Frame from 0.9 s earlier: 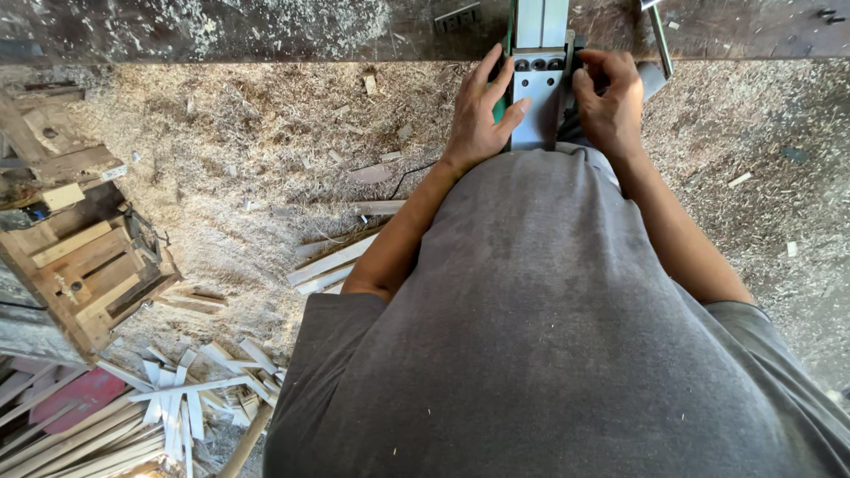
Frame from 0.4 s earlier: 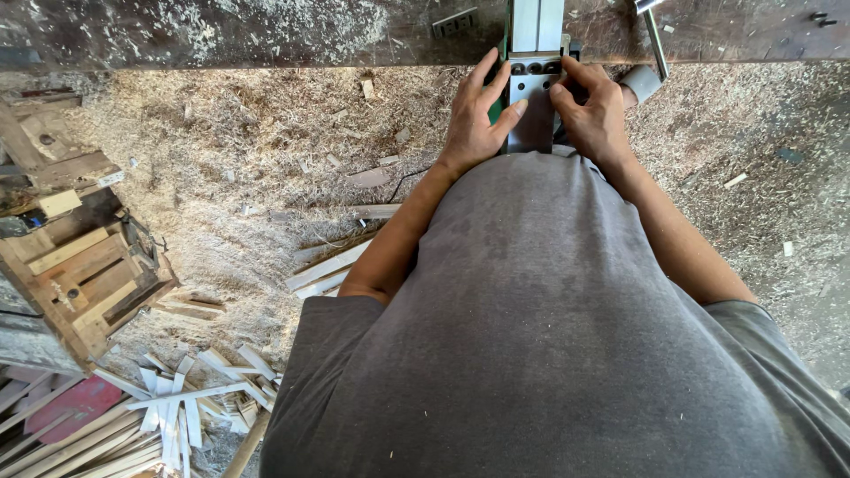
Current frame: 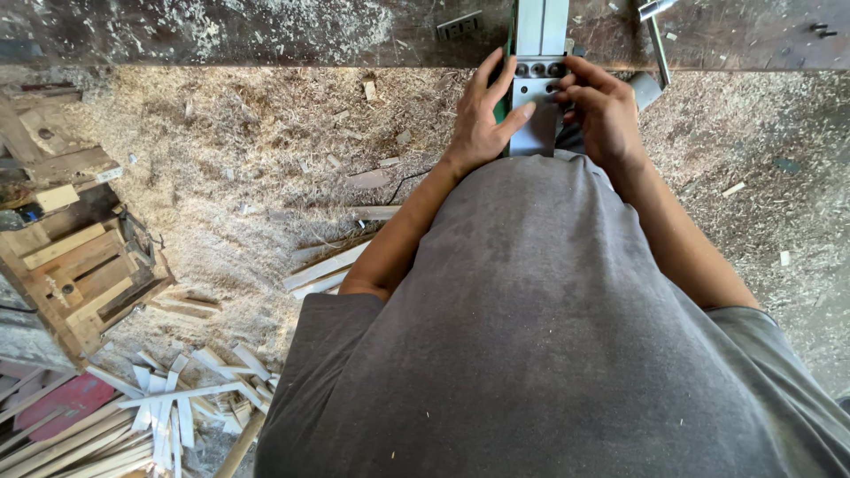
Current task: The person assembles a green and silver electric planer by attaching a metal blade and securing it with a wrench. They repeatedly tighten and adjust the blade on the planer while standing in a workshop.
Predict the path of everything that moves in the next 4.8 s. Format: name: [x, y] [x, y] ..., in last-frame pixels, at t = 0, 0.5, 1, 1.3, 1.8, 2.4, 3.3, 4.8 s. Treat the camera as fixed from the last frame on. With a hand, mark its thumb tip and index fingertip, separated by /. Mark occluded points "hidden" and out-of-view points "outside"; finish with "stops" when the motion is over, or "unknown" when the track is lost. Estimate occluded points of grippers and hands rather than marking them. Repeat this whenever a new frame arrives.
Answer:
left hand: [529, 110]/[512, 62] [519, 115]/[509, 66] [526, 109]/[504, 55] [527, 111]/[510, 65] [520, 74]/[510, 61] [508, 59]/[498, 65] [499, 97]/[496, 68] [509, 95]/[493, 53]
right hand: [573, 92]/[570, 59] [573, 88]/[565, 61] [576, 78]/[574, 51] [561, 98]/[568, 66] [560, 97]/[564, 62] [561, 96]/[567, 65] [551, 97]/[561, 56] [562, 54]/[564, 50]

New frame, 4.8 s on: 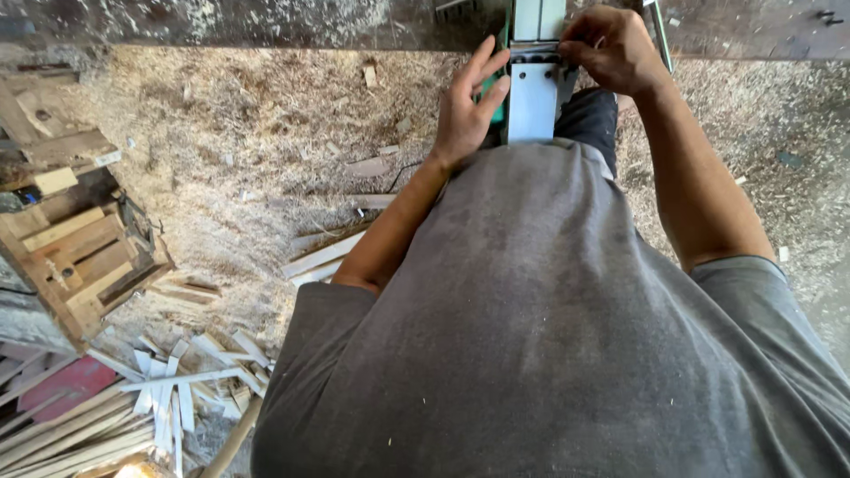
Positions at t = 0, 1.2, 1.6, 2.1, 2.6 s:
green and silver electric planer: [534, 69] [526, 65] [526, 65] [548, 54] [556, 11]
thin metal planer blade: [535, 44] hidden [450, 4] stops
right hand: [563, 43]/[565, 40] outside [581, 45]/[583, 39] [603, 52]/[575, 55] [637, 34]/[657, 32]

